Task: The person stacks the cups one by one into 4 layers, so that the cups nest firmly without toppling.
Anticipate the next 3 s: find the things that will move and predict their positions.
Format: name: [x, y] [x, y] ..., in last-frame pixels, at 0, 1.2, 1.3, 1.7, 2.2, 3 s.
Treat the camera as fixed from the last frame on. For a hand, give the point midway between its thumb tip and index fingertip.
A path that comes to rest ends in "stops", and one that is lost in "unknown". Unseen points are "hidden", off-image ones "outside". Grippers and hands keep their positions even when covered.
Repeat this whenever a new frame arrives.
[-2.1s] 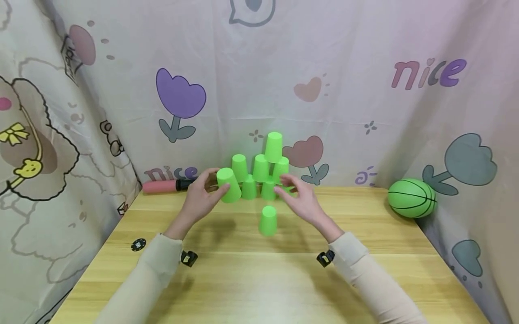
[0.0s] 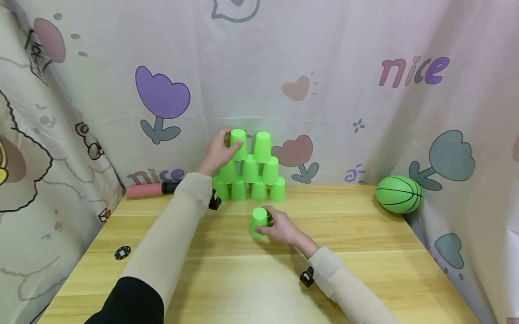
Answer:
green plastic cup: [259, 222] [266, 184] [266, 177] [261, 149] [258, 125] [250, 119]
left hand: [232, 136] [210, 158] [211, 166] [211, 174] [211, 177] [212, 179]
right hand: [252, 223] [259, 181] [258, 174] [254, 145] [251, 121] [243, 114]

